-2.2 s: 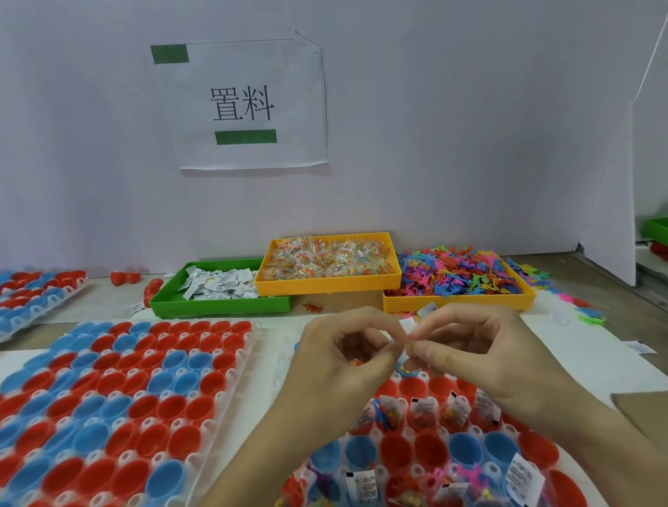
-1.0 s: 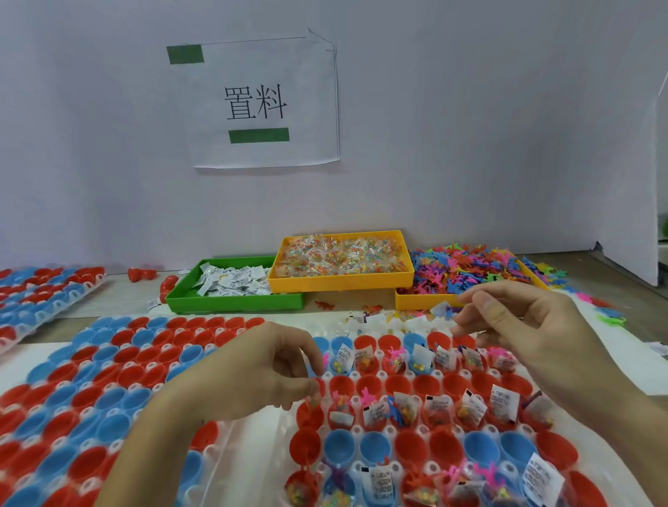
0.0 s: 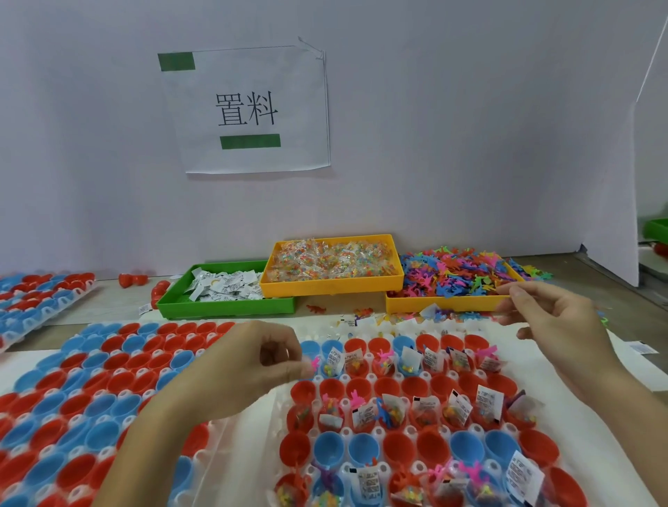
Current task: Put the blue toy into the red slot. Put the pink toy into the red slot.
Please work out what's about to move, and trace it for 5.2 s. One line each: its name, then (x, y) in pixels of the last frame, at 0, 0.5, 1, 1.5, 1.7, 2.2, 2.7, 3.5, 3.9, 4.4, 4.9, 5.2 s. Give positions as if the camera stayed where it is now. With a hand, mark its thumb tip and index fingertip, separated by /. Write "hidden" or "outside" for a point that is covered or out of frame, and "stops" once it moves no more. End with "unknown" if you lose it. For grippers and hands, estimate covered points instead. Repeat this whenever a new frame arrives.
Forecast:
small white sachet: hidden hidden (359, 299) (299, 341) (303, 376) (296, 415) stops
left hand: (317, 372)/(302, 375) (353, 301)/(351, 308) (351, 290)/(351, 298) (294, 335)/(304, 337) (299, 365)/(313, 360) (305, 403)/(323, 403) (308, 416)/(323, 387) (308, 418)/(317, 389) (304, 415)/(315, 381) (306, 413)/(310, 387) (307, 403)/(311, 407) (308, 370)/(318, 352)
right hand: (515, 289)/(498, 289) (513, 305)/(496, 304) (508, 304)/(491, 303) (501, 301)/(484, 301) (500, 304)/(483, 303) (500, 301)/(484, 301) (502, 302)/(484, 301) (504, 302)/(486, 300) (504, 301)/(486, 301) (508, 301)/(489, 300) (523, 311)/(506, 310) (523, 318)/(502, 311)

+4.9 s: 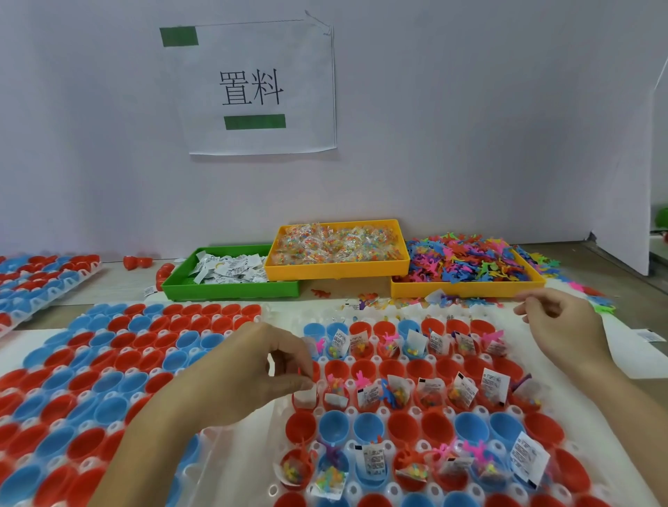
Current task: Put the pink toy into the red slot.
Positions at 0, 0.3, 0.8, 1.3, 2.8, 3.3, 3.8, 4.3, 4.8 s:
pink toy dinosaur: hidden hidden hidden (517, 296) (472, 331) (586, 427) (579, 455) stops
left hand: (312, 383)/(317, 386) (315, 350)/(325, 333) (303, 325)/(313, 317) (306, 325)/(318, 316) (458, 335)/(460, 337) (443, 292)/(442, 270) (418, 252)/(424, 239) (413, 248)/(417, 236) (401, 240)/(406, 231)
right hand: (531, 297)/(513, 296) (529, 304)/(509, 297) (497, 302)/(496, 305) (536, 288)/(523, 296) (476, 316)/(468, 311) (578, 411)/(572, 400) (560, 440)/(558, 434) (559, 428)/(578, 401) (540, 297)/(528, 306)

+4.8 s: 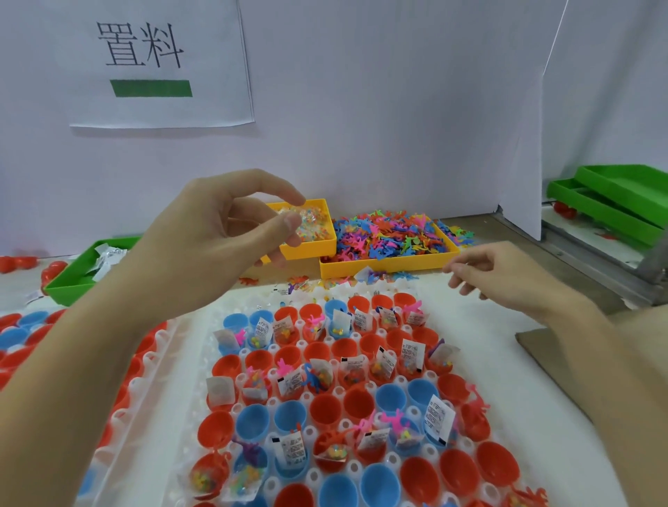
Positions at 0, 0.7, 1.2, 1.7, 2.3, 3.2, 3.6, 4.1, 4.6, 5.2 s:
small clear candy bag: hidden hidden hidden hidden (373, 264) (352, 261) (357, 261) (378, 280) (487, 395) (481, 409)
left hand: (302, 216)/(311, 206) (299, 227)/(311, 224) (302, 229)/(314, 227) (297, 226)/(311, 225) (356, 278)/(354, 256) (350, 265)/(354, 256) (357, 267)/(362, 257) (373, 285)/(370, 269) (337, 235)/(342, 233) (334, 239)/(342, 236)
right hand: (453, 266)/(443, 276) (387, 280)/(385, 278) (398, 276)/(377, 272) (413, 262)/(419, 263) (380, 276)/(382, 278) (358, 262)/(355, 256) (368, 259)/(358, 257) (386, 282)/(382, 277) (489, 395)/(481, 383) (464, 425)/(469, 431)

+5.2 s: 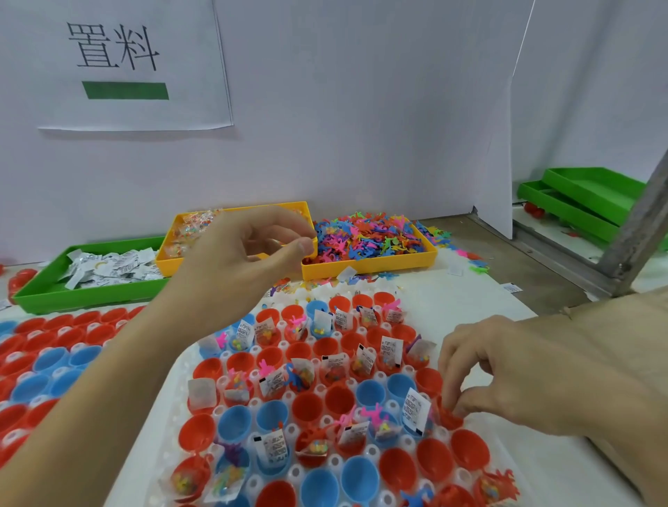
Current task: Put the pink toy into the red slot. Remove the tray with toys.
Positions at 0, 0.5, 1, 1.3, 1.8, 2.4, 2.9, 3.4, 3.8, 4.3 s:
small white printed sachet: (510, 287) (510, 287) (510, 287) (468, 275) (390, 253) (376, 266) (363, 277) (370, 291) (438, 365) (449, 407)
left hand: (312, 240)/(320, 237) (310, 242)/(316, 237) (303, 235)/(309, 234) (304, 241)/(313, 242) (352, 267)/(351, 257) (325, 272)/(328, 278) (371, 297)/(368, 268) (367, 299)/(360, 269) (380, 305)/(376, 283) (369, 296)/(365, 278)
right hand: (439, 416)/(444, 420) (447, 415)/(439, 387) (501, 271)/(519, 273) (499, 290)/(501, 291) (401, 249)/(386, 250) (361, 248)/(344, 284) (377, 277)/(373, 260) (371, 284)/(366, 285) (436, 357)/(442, 357) (448, 397)/(449, 393)

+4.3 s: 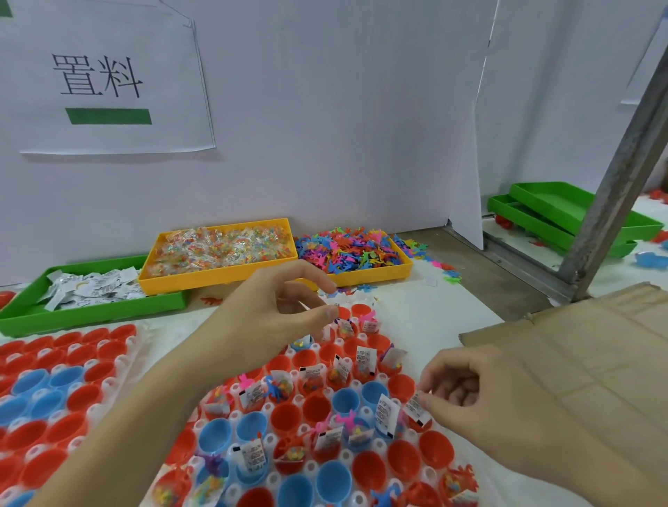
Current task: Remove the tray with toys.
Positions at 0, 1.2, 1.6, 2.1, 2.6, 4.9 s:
brown cardboard sheet: (603, 371) (603, 371) (603, 371) (603, 371) (603, 371) (462, 430)
left hand: (340, 309)/(337, 293) (301, 319)/(310, 321) (82, 396)/(90, 427) (149, 393)/(157, 392) (143, 409)/(162, 433) unknown
right hand: (416, 401)/(415, 397) (456, 360)/(447, 355) (522, 408)/(530, 392) (500, 407)/(502, 395) (430, 383)/(454, 424) (277, 421)/(288, 392)

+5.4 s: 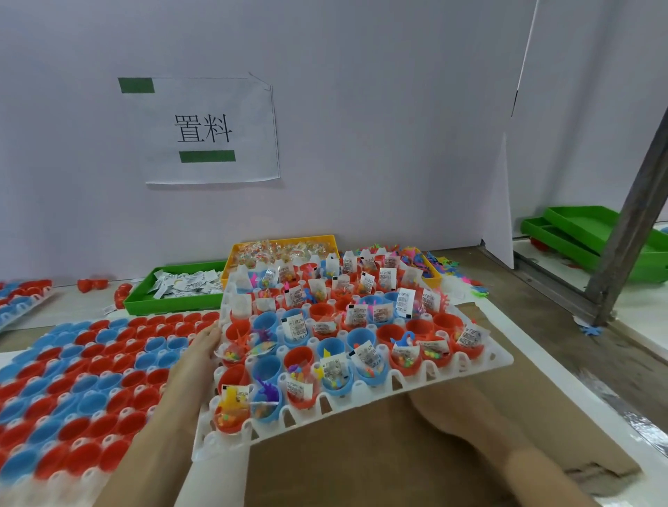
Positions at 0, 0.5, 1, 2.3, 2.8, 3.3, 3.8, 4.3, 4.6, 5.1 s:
small white sachet: hidden (283, 355) (289, 373) (331, 393) (418, 389) (415, 386) (452, 392) (522, 390) (537, 390) hidden
pink toy dinosaur: hidden (490, 369) (486, 394) hidden hidden hidden hidden hidden hidden hidden
small white printed sachet: hidden (480, 375) (476, 400) (528, 411) (638, 421) (633, 422) outside outside outside hidden
white tray of red and blue cups with toys: hidden (378, 370) (379, 389) (425, 404) (516, 406) (511, 405) (555, 415) (629, 414) (646, 413) (662, 414)
brown cardboard sheet: (471, 356) (474, 323) (474, 323) (509, 335) (547, 420) (550, 421) (593, 429) (660, 426) outside outside

